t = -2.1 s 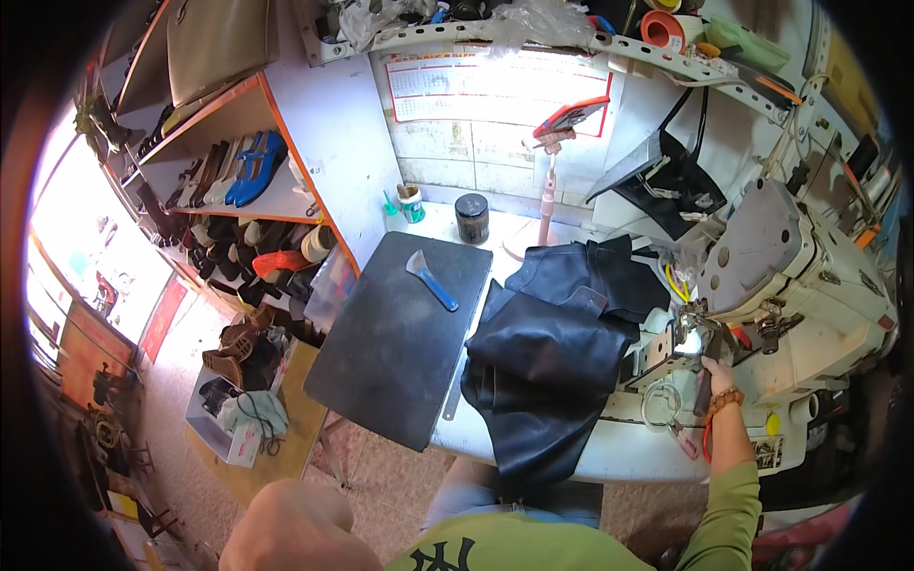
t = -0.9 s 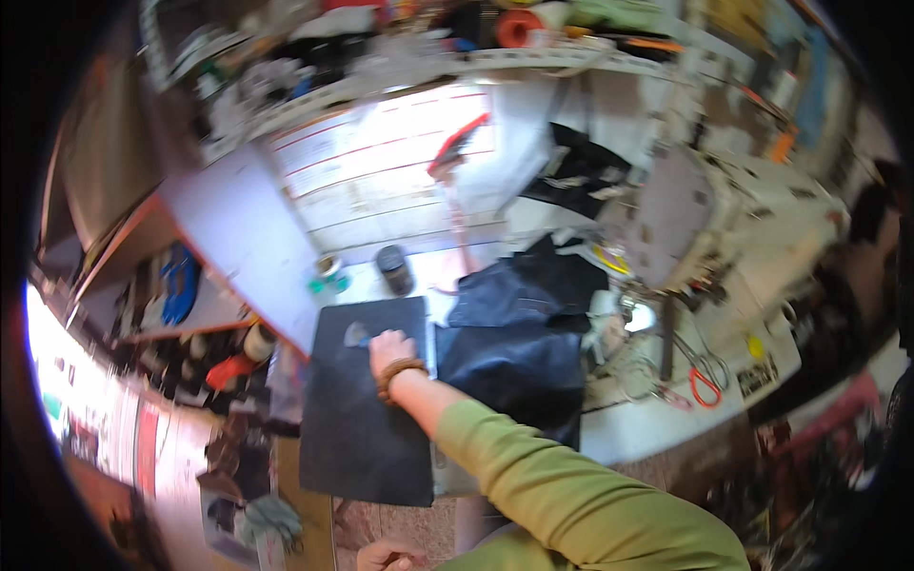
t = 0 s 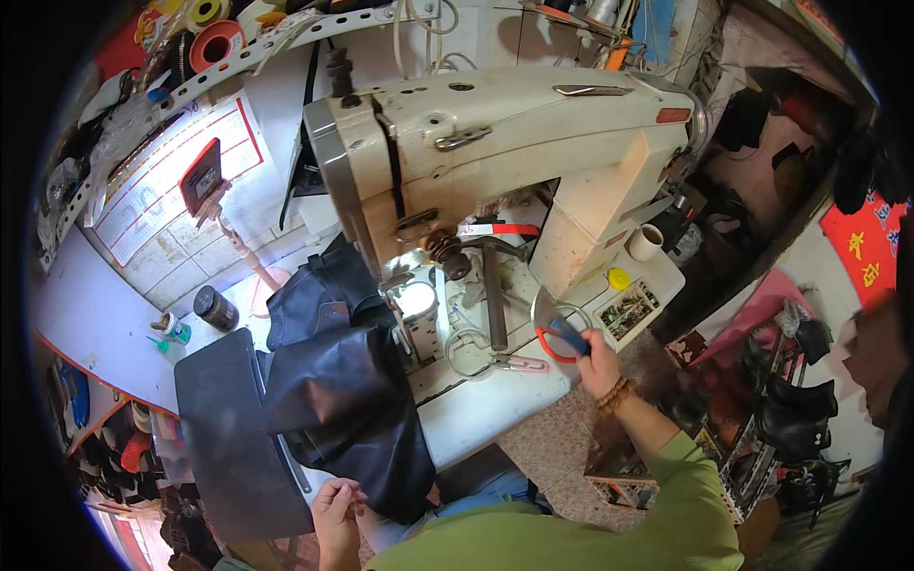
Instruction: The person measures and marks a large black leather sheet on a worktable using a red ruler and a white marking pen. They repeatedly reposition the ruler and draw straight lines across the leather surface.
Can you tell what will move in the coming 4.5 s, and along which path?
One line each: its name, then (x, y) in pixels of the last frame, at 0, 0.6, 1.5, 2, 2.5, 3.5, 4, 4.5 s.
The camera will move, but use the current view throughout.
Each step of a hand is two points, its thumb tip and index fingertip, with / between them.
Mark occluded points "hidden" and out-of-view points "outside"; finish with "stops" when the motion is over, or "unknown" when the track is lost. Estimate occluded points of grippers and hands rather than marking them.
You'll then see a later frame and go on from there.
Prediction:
large black leather sheet: (347, 407) (347, 407) (347, 407) (351, 410) (236, 460) (240, 476) (171, 492) (177, 520)
blue-handled leather knife: (557, 323) (523, 311) (547, 305) stops
red-handled scissors: (551, 343) (511, 347) (482, 346) stops
left hand: (344, 485)/(352, 485) (362, 490)/(370, 491) (344, 479)/(340, 471) (270, 404)/(260, 394) (85, 432)/(82, 424) (268, 540)/(244, 532) unknown
right hand: (580, 353)/(580, 335) (532, 341)/(533, 327) (566, 336)/(569, 315) (396, 411)/(395, 365) (411, 453)/(392, 432) (320, 433)/(300, 416) (339, 482)/(303, 445) (389, 445)/(387, 453)

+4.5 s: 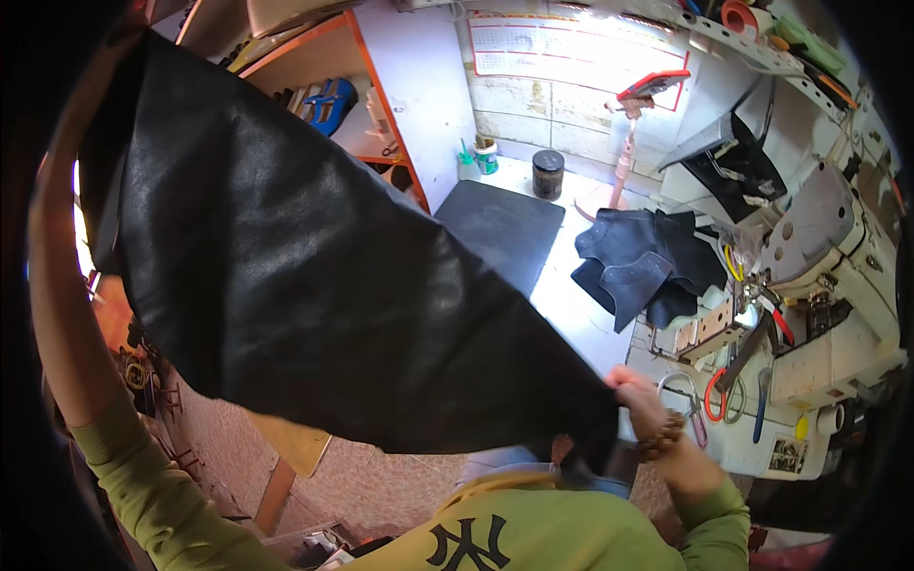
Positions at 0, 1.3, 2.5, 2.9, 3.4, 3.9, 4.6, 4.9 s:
large black leather sheet: (343, 278) (558, 338) (585, 319) (546, 327) (526, 322) (558, 329) (574, 340) (564, 340)
right hand: (618, 391)/(610, 396) (703, 361)/(707, 352) (713, 317)/(714, 307) (689, 333)/(687, 321) (634, 400)/(625, 365) (569, 440)/(590, 362) (587, 449)/(590, 415) (574, 457)/(579, 424)

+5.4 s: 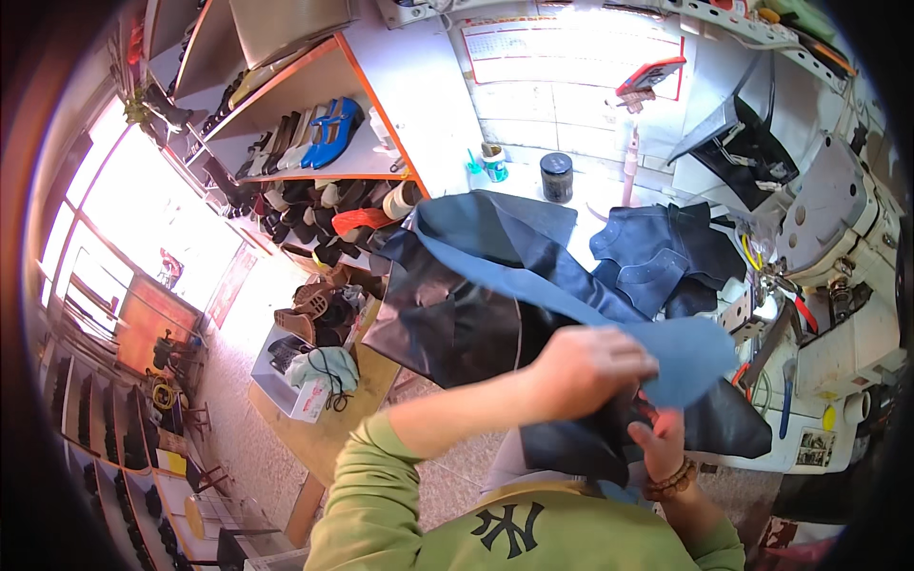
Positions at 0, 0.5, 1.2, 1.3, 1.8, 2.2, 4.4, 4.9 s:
large black leather sheet: (543, 314) (539, 320) (551, 337) (550, 339) (566, 324) (561, 323) (251, 448) (227, 490)
left hand: (628, 370)/(648, 361) (580, 373)/(608, 360) (448, 317)/(444, 303) (454, 344)/(448, 328) (515, 217)/(515, 195) (525, 315)/(526, 288) unknown
right hand: (625, 429)/(649, 383) (612, 458)/(636, 410) (671, 391)/(683, 359) (671, 391)/(679, 355) (685, 316)/(673, 311) (676, 314)/(667, 313) outside/(485, 542) (445, 498)/(434, 485)

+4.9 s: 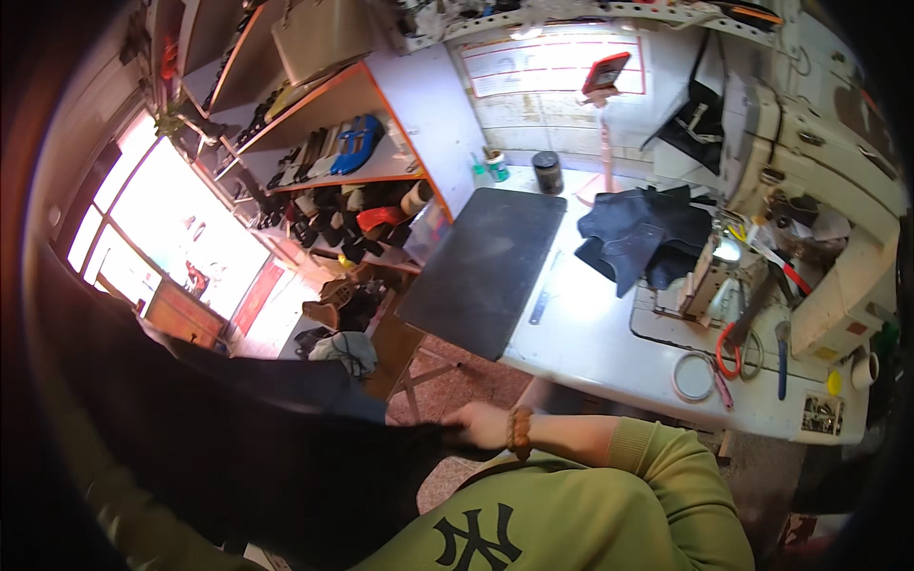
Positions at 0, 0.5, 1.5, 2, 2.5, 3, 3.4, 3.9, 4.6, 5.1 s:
large black leather sheet: (243, 450) (406, 358) (594, 415) (566, 411) (564, 425) stops
red-handled scissors: (730, 344) (730, 344) (730, 344) (730, 344) (730, 344) (760, 347) (766, 342) (762, 334) stops
thin white tape roll: (694, 377) (694, 377) (694, 377) (694, 377) (688, 381) (724, 341) (769, 331) stops
grey-green-handled scissors: (750, 354) (750, 354) (750, 354) (750, 354) (766, 345) (781, 337) stops
right hand: (442, 442)/(434, 432) (718, 320)/(694, 286) (783, 482)/(787, 481) (717, 399)/(721, 390) (733, 372)/(741, 354) (752, 379)/(753, 370) (750, 382)/(752, 373) (789, 295)/(795, 284) (804, 248)/(807, 247) (808, 232)/(811, 233)

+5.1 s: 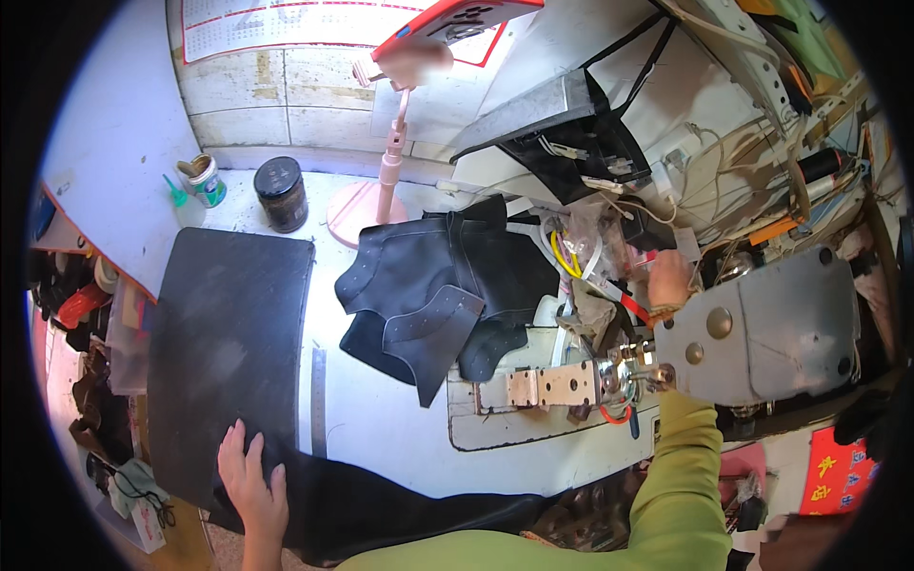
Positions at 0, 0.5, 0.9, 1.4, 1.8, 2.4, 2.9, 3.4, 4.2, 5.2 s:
large black leather sheet: (386, 514) (386, 514) (359, 481) (362, 487) (446, 482) (430, 472) (457, 489) (488, 489) (495, 497) (551, 484)
red ruler-like strip with barcode: (643, 258) (652, 358) (612, 351) stops
left hand: (274, 472)/(257, 441) (258, 472)/(239, 449) (217, 481)/(198, 467) (178, 474)/(187, 470) (248, 518)/(253, 518) (223, 481)/(227, 490) (223, 484)/(222, 485) (284, 504)/(270, 485) (395, 477)/(381, 432) (603, 483)/(620, 454)
right hand: (656, 258)/(660, 261) (674, 374)/(669, 369) (575, 453)/(581, 442) (548, 482)/(546, 473) (654, 417)/(663, 416) (584, 505)/(575, 497) (632, 470)/(618, 468) (646, 450)/(638, 460) (575, 451)/(586, 424) (630, 425)/(636, 419)

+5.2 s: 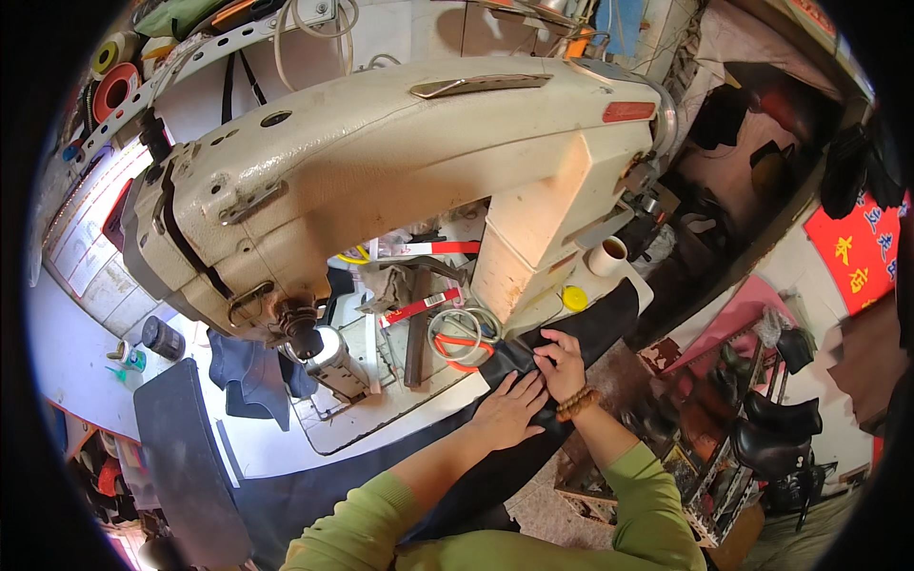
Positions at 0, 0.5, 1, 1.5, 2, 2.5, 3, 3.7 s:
large black leather sheet: (436, 460) (397, 461) stops
hammer: (417, 325) (417, 325) (417, 325) (402, 325) (404, 281) (468, 347) (605, 345) (579, 320)
thin white tape roll: (456, 334) (444, 335) (421, 340) stops
left hand: (540, 430)/(544, 392) (538, 426)/(549, 387) (531, 409)/(541, 381) (533, 410)/(545, 384) (534, 408)/(547, 380) (542, 419)/(549, 377) (535, 419)/(542, 378) (530, 420)/(536, 382)
right hand: (534, 358)/(535, 349) (465, 337)/(455, 320) (435, 336)/(430, 325) (382, 350)/(416, 321) (403, 304)/(385, 292) (467, 425)/(469, 388) (565, 365)/(577, 364) (576, 352)/(579, 348)

